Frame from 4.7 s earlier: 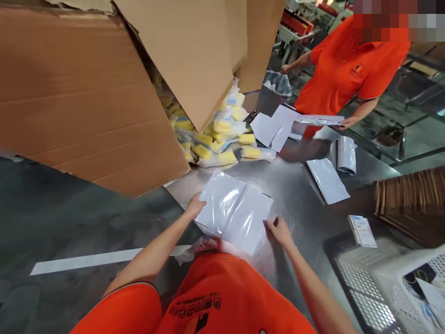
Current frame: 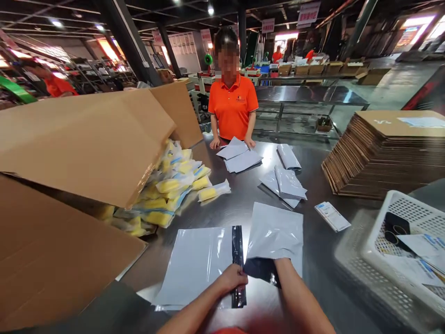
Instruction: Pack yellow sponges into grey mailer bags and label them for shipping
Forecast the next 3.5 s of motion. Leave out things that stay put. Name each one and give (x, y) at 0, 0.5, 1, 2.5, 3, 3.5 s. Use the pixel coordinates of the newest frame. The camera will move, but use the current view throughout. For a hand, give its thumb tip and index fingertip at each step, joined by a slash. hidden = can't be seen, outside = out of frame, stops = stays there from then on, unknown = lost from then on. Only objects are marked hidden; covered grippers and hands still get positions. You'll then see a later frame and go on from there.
grey mailer bag with black flap: (275, 241) (280, 249) (276, 246) (280, 245) stops
left hand: (252, 281)/(246, 283) (254, 268)/(255, 272) (240, 259)/(244, 248) (254, 235)/(251, 233) (276, 257)/(277, 241) (275, 254)/(277, 242)

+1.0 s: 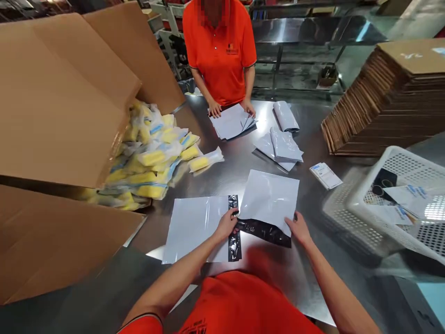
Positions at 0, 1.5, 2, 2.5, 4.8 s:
left hand: (234, 220)/(237, 211) (246, 199)/(243, 198) (267, 215)/(268, 201) (266, 213)/(268, 202) (264, 200)/(269, 190)
right hand: (289, 216)/(293, 210) (294, 220)/(298, 233) (286, 199)/(288, 199) (257, 186)/(257, 187) unknown

